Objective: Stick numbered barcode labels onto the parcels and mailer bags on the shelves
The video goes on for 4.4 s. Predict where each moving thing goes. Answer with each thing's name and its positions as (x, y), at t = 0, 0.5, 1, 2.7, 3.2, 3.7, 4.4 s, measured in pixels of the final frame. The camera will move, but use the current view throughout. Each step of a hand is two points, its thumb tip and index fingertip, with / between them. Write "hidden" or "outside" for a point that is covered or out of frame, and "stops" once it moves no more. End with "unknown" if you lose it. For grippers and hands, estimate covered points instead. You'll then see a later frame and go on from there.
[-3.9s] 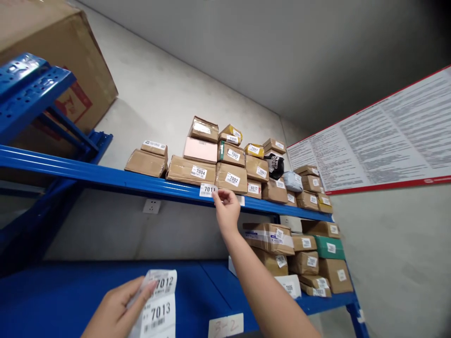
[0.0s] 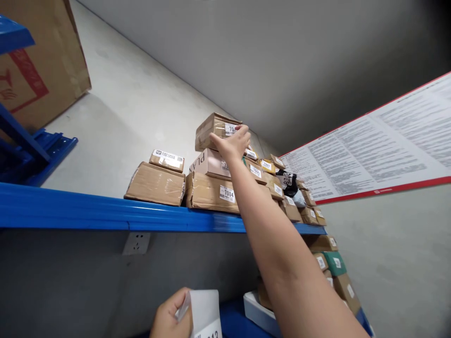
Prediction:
taped brown cardboard box: (217, 132) (240, 138) (260, 142) (214, 123) (222, 144) stops
barcode label 7012: (232, 130) (254, 141) (280, 158) (229, 122) (231, 142) stops
barcode label 7013: hidden outside (180, 337) (164, 316) (165, 311) outside outside
right hand: (213, 135)/(236, 128) (217, 154)/(262, 137) (234, 174)/(294, 157) (212, 130)/(236, 122) (204, 175)/(208, 174) (194, 333)/(208, 297) (196, 327)/outside

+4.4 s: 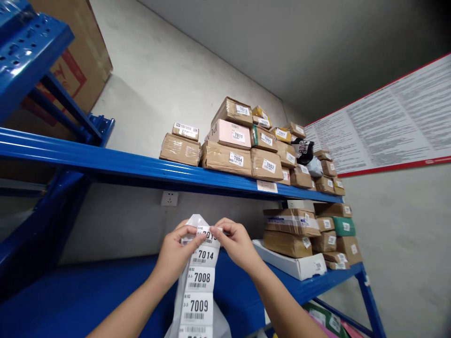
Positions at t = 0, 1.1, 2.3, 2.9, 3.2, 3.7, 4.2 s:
strip of numbered barcode labels: (198, 284) (158, 232) (167, 235) (166, 234) (164, 234) (168, 234) (175, 224)
barcode label 7013: (206, 236) (170, 152) (183, 152) (183, 152) (183, 152) (183, 152) hidden
barcode label 7014: (204, 255) (168, 167) (169, 168) (182, 131) (182, 131) (188, 130) (196, 129)
left hand: (206, 235)/(202, 239) (162, 172)/(160, 181) (173, 167)/(167, 179) (167, 182)/(164, 191) (169, 188)/(164, 199) (170, 187)/(164, 199) (195, 132)/(188, 123)
right hand: (210, 228)/(213, 239) (176, 144)/(175, 147) (173, 166)/(179, 166) (188, 128)/(185, 128) (188, 129)/(186, 128) (177, 129)/(188, 132) (182, 111)/(194, 128)

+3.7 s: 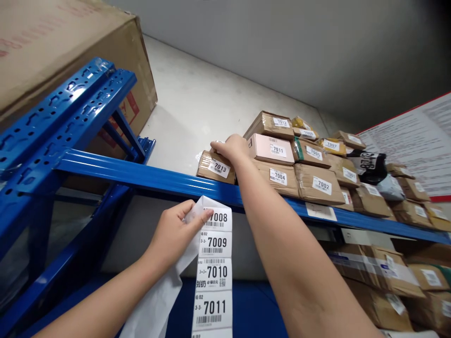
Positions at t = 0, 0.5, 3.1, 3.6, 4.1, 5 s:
strip of numbered barcode labels: (210, 268) (212, 251) hidden hidden hidden hidden
small flat cardboard box: (219, 148) (232, 143) hidden hidden hidden hidden
barcode label 7014: (226, 146) (235, 144) hidden hidden hidden hidden
left hand: (211, 209)/(203, 221) (234, 148)/(226, 139) unknown
right hand: (213, 145)/(223, 148) (223, 128)/(232, 144) unknown

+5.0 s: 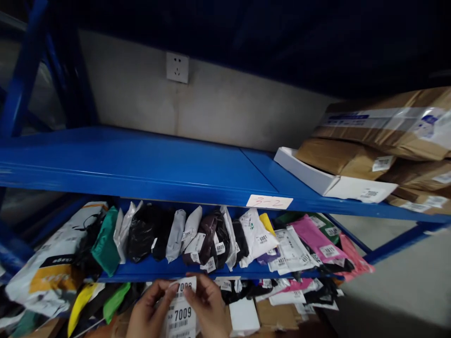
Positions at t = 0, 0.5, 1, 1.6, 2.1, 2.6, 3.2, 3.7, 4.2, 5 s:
strip of numbered barcode labels: (181, 310) (180, 294) (180, 284) (145, 258) (134, 253) (138, 256) (136, 258) (136, 259) (137, 254) (124, 267)
pale pink mailer bag: (129, 228) (129, 228) (129, 228) (129, 228) (129, 218) (128, 222) (126, 221) (124, 219) (125, 219) (119, 226)
left hand: (179, 286)/(176, 294) (146, 278)/(147, 278) (140, 246)/(149, 235) (141, 252)/(147, 245) (117, 249)/(130, 235) (116, 254)/(131, 233) (116, 254)/(131, 232) (114, 254)/(132, 232) (120, 253)/(131, 233) (124, 248)/(131, 254)

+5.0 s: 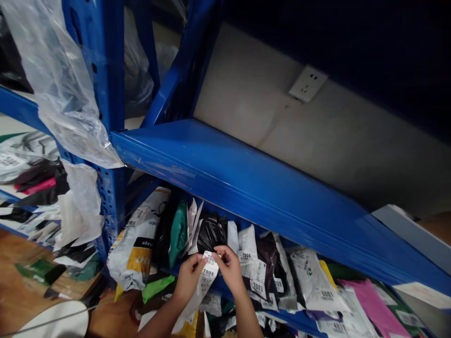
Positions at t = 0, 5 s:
strip of numbered barcode labels: (206, 279) (131, 299)
left hand: (208, 258)/(208, 265) (182, 260)/(185, 251)
right hand: (214, 252)/(213, 252) (193, 249)/(190, 229)

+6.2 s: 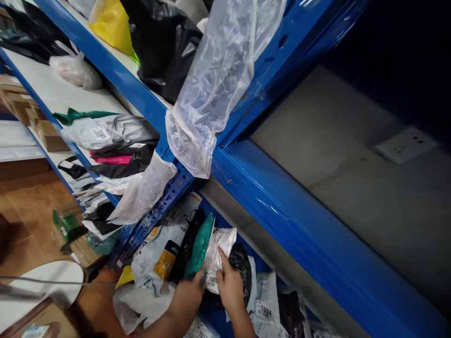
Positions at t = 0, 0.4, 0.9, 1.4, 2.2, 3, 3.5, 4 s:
strip of numbered barcode labels: (151, 305) (152, 306) (156, 305) (154, 303) (213, 299) (213, 287) (215, 289) (217, 280)
pale pink mailer bag: (221, 255) (218, 255) (218, 254) (219, 254) hidden (224, 239) stops
left hand: (195, 288)/(202, 283) (192, 289)/(197, 292) (191, 294)/(195, 296) (192, 295)/(196, 299) (204, 290)/(206, 290) (216, 266)/(216, 274) (217, 265)/(218, 271) (220, 265)/(218, 272)

